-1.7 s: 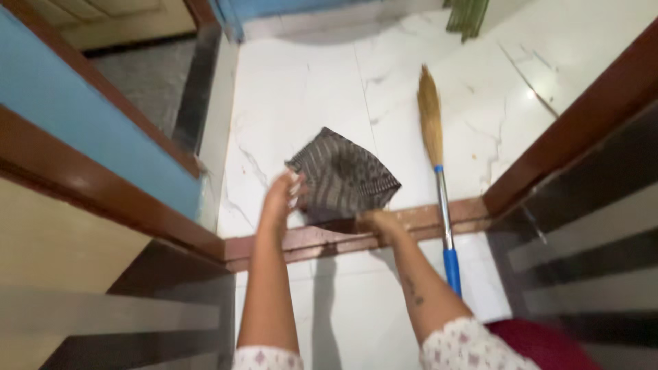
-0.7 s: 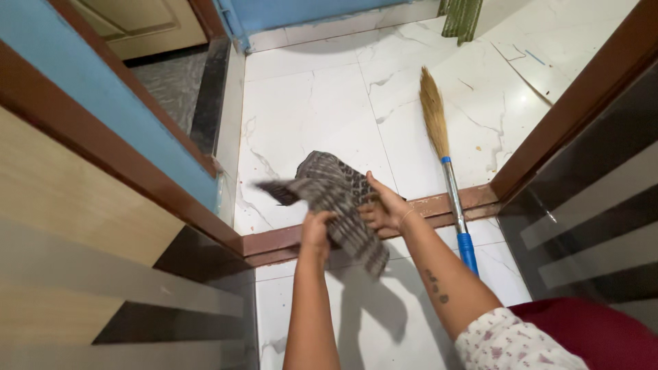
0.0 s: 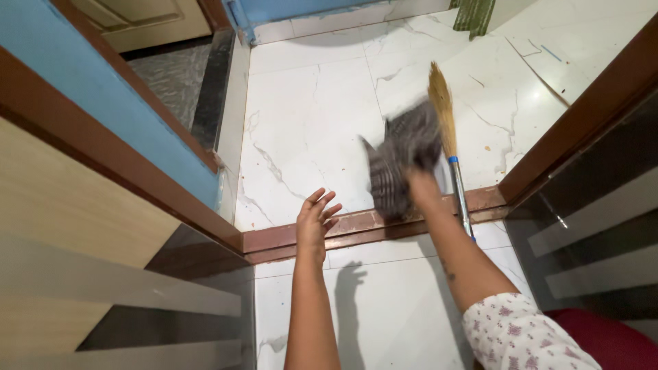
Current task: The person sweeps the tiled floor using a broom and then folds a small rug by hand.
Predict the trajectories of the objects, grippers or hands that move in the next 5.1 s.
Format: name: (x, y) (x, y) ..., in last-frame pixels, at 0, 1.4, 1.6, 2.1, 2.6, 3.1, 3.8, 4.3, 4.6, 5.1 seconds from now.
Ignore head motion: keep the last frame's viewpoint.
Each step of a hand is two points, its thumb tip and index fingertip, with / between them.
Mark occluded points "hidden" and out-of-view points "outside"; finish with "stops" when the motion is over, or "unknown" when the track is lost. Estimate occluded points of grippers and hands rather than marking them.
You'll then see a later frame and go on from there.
small dark patterned rug: (403, 156) (360, 126) (338, 149) (354, 172) (396, 208) (337, 171) (326, 172) (523, 73) (420, 163) (383, 169)
left hand: (321, 199)/(322, 189) (345, 199)/(340, 191) (349, 199)/(339, 188) (347, 197)/(341, 191) (347, 201)/(344, 194) (334, 187)/(343, 188) (345, 193)/(346, 184) (331, 196)/(337, 190) stops
right hand: (417, 181)/(404, 160) (385, 150)/(383, 114) (383, 186)/(371, 162) (382, 182)/(370, 157) (409, 215)/(398, 207) (359, 177)/(344, 146) (377, 151)/(361, 164) (492, 104)/(581, 88) (402, 208)/(404, 183) (394, 167)/(400, 148)

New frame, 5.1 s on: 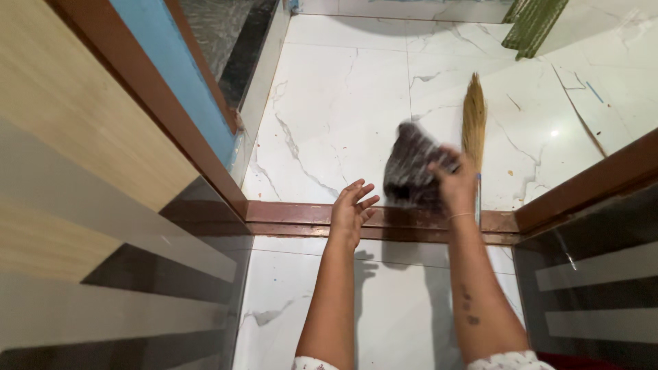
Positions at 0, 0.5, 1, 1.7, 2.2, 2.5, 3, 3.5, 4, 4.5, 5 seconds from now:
small dark patterned rug: (415, 170) (402, 194) (426, 174) (399, 205) (380, 190) (360, 194) (376, 195) (372, 191) (268, 238) (279, 303) (279, 303)
grass broom with blue handle: (475, 144) (475, 144) (475, 144) (475, 144) (475, 144) (475, 144) (484, 196) (488, 184) (427, 134) (365, 200) (384, 196)
left hand: (357, 186)/(363, 182) (349, 188)/(354, 183) (345, 194)/(350, 190) (340, 199)/(344, 194) (348, 186)/(348, 189) (359, 193)/(346, 190) (372, 210)/(357, 194) (359, 213)/(348, 194) (241, 221)/(236, 196) (307, 213)/(295, 199) (342, 217)/(332, 208)
right hand: (428, 170)/(438, 152) (412, 218)/(417, 200) (452, 154)/(478, 139) (403, 244)/(409, 226) (387, 182)/(403, 143) (381, 211)/(371, 172) (459, 227)/(474, 222) (455, 234)/(464, 239) (439, 169)/(455, 157) (432, 183)/(430, 161) (448, 179)/(442, 160)

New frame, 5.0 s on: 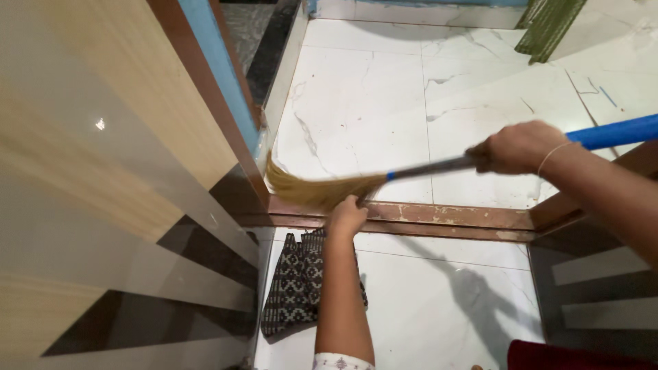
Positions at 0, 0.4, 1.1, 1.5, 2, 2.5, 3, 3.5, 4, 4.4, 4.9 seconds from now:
grass broom with blue handle: (424, 170) (460, 170) (548, 85) (636, 81) (494, 133) (443, 125) (366, 183) (365, 144) (334, 177) (415, 119) (330, 134)
left hand: (364, 208)/(354, 201) (373, 216)/(363, 206) (385, 217)/(381, 207) (401, 218)/(399, 213) (401, 217)/(398, 213) (388, 223)/(380, 208) (361, 202)/(354, 198) (355, 195)/(354, 193) (333, 193)/(332, 188) (353, 193)/(353, 186) (351, 188)/(354, 185)
right hand: (473, 168)/(466, 151) (511, 159)/(508, 149) (635, 99)/(631, 79) outside (552, 147)/(553, 127) (451, 157)/(445, 158) (388, 210)/(389, 211) (387, 188)/(385, 170) (366, 252)/(365, 245) (398, 170)/(401, 170) (360, 180)/(357, 168)

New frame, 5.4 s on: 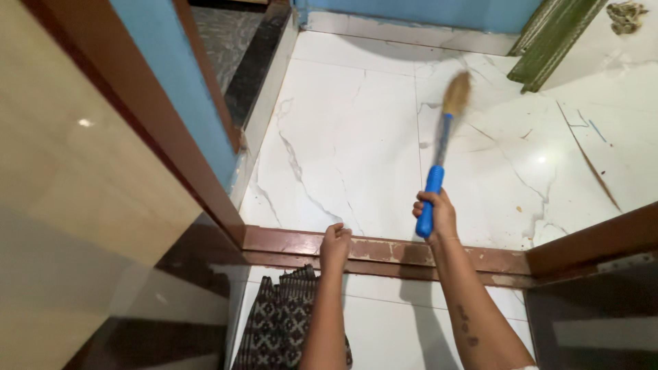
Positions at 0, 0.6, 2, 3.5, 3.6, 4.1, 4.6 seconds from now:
small dark patterned rug: (282, 323) (282, 323) (277, 312) (303, 172) stops
grass broom with blue handle: (443, 138) (346, 99) (473, 184) (381, 152) (379, 172) (334, 171) (434, 167)
left hand: (349, 230)/(342, 224) (356, 261)/(348, 238) (320, 283)/(300, 270) (398, 218)/(375, 173) (405, 212)/(389, 164) (364, 184)/(345, 173) (415, 237)/(396, 202)
right hand: (421, 194)/(425, 189) (362, 147)/(365, 137) (440, 254)/(459, 235) (440, 225)/(425, 203) (467, 207)/(449, 212) (396, 201)/(391, 174) (458, 171)/(469, 163)

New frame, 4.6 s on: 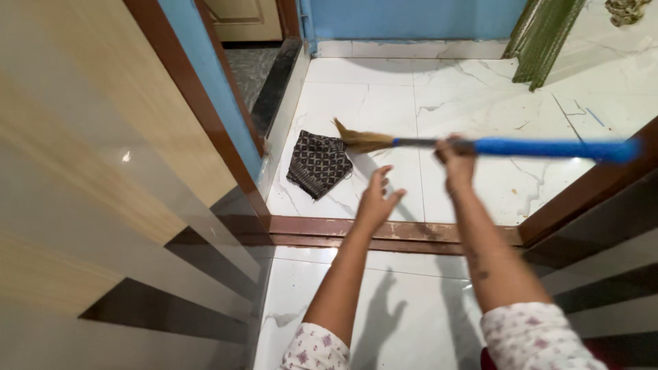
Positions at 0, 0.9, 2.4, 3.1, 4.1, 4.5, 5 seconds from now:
grass broom with blue handle: (422, 143) (488, 131) (477, 174) (362, 164) (357, 156) (442, 149) (369, 123)
left hand: (404, 191)/(388, 167) (379, 187)/(374, 177) (392, 205)/(392, 201) (384, 207)/(385, 210) (379, 203)/(381, 205) (390, 211)/(386, 209) (380, 194)/(385, 195)
right hand: (441, 143)/(450, 137) (461, 96)/(469, 73) (469, 208)/(469, 210) (397, 214)/(391, 203) (391, 210)/(387, 199) (433, 193)/(432, 194) (392, 185)/(388, 178)

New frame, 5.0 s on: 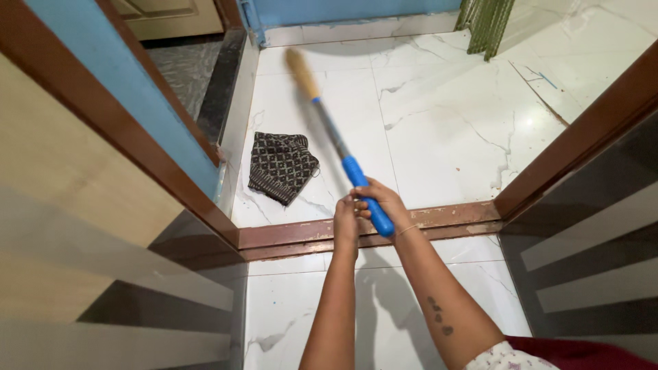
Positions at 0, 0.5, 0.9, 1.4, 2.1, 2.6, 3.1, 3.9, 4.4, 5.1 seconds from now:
grass broom with blue handle: (328, 123) (391, 141) (386, 136) (391, 164) (481, 164) (416, 130) (415, 148) (361, 124) (443, 97) (395, 72)
left hand: (351, 198)/(357, 196) (359, 201)/(356, 197) (373, 205)/(357, 174) (318, 199)/(325, 206) (394, 220)/(389, 218) (417, 229)/(416, 234) (380, 218)/(394, 208) (374, 168)/(369, 168) (397, 135)/(394, 142) (400, 108)/(409, 114)
right hand: (362, 188)/(357, 180) (402, 182)/(396, 182) (372, 173)/(378, 167) (364, 199)/(369, 174) (434, 187)/(432, 186) (420, 166)/(403, 166) (430, 179)/(421, 177) (382, 162)/(379, 164) (415, 133)/(423, 122) (411, 119)/(409, 105)

